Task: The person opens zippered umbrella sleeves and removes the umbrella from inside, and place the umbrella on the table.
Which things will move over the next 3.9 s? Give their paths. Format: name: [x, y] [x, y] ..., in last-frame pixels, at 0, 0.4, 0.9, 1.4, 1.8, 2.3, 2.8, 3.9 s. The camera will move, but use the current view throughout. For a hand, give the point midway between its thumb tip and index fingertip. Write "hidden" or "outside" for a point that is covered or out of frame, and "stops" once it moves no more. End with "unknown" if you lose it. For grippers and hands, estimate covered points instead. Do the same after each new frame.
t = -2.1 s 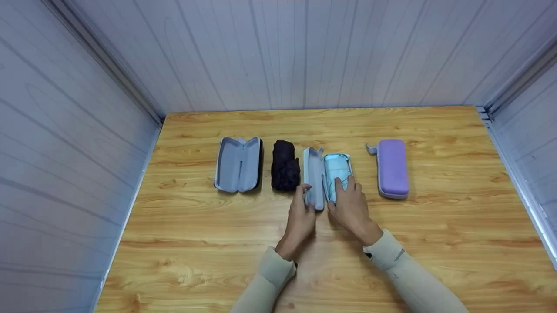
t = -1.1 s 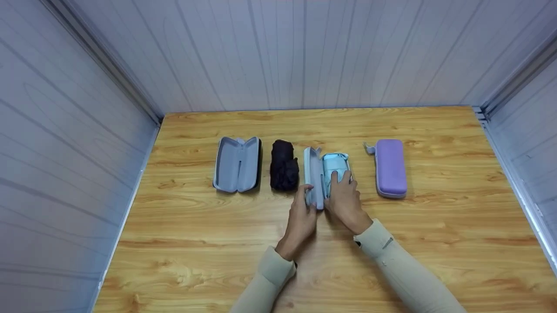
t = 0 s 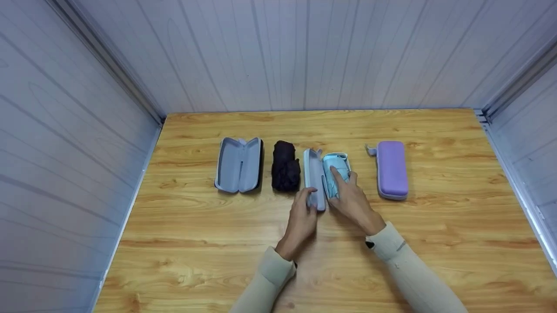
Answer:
light blue folded umbrella: [337, 177] [336, 178] [339, 174] [351, 160] [356, 160] [356, 164] stops
light blue zippered case: [326, 180] [327, 180] [325, 179] [322, 173] [322, 172] stops
left hand: [312, 195] [313, 195] [311, 193] [308, 188] [308, 184] [308, 182] [308, 179] [338, 189]
right hand: [329, 181] [325, 184] [336, 176] [347, 166] [351, 164] [350, 166] [347, 168] [372, 174]

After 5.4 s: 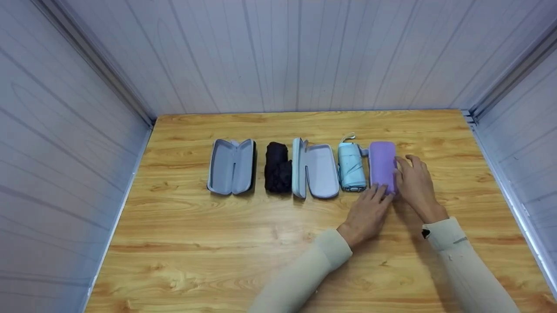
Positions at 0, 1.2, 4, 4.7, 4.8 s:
purple zippered case: [383, 170] [383, 175] [390, 194] stops
left hand: [386, 201] [389, 203] [382, 210] stops

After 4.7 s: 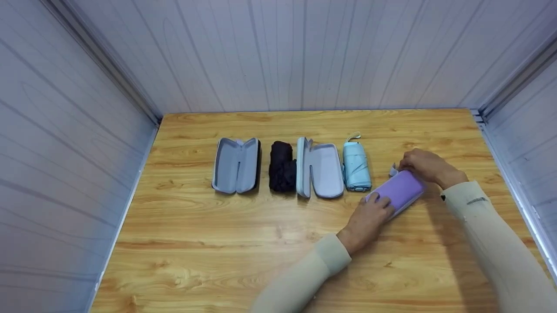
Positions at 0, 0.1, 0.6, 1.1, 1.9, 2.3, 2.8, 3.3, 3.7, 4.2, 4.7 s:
right hand: [398, 168] [400, 169] [408, 170] [414, 172] [418, 174] [417, 177] [417, 181] [415, 185] [413, 188] [409, 190] [407, 194]

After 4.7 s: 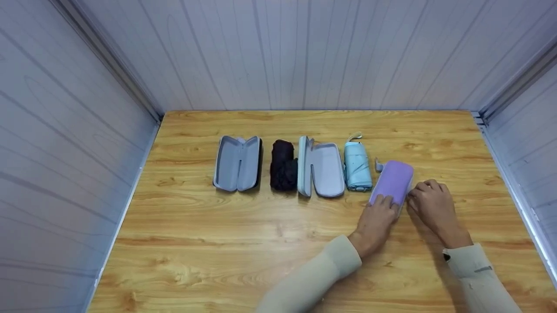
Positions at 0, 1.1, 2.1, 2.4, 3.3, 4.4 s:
left hand: [388, 209] [393, 208] [394, 209] [395, 209] [396, 205] [400, 204]
right hand: [407, 194] [404, 202] [405, 210] [405, 212] [412, 218] [412, 224]

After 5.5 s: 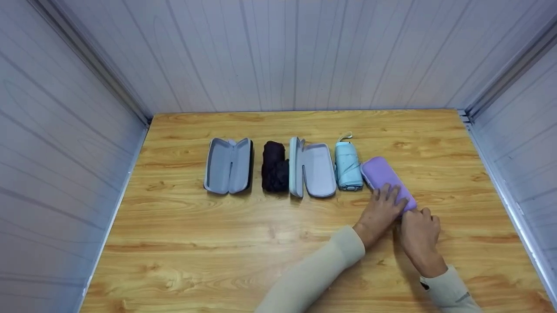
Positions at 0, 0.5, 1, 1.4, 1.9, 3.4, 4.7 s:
purple zippered case: [389, 186] [389, 186] [395, 190] [401, 195] [400, 198] stops
left hand: [396, 202] [395, 199] [390, 193] [392, 196] [391, 198] [384, 200] [384, 201]
right hand: [403, 219] [404, 221] [423, 221] [432, 219] [426, 223] [407, 220] [389, 217]

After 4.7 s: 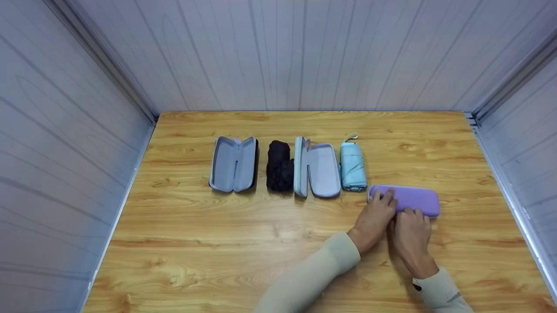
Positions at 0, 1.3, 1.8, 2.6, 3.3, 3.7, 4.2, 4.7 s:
purple zippered case: [404, 202] [403, 202] [401, 203] [395, 206] stops
left hand: [388, 202] [388, 202] [386, 201] [395, 200] [396, 199] [396, 200] [402, 216] [410, 227]
right hand: [394, 219] [411, 201] [410, 205] [404, 211] [397, 219] [393, 222] [410, 218] [412, 217]

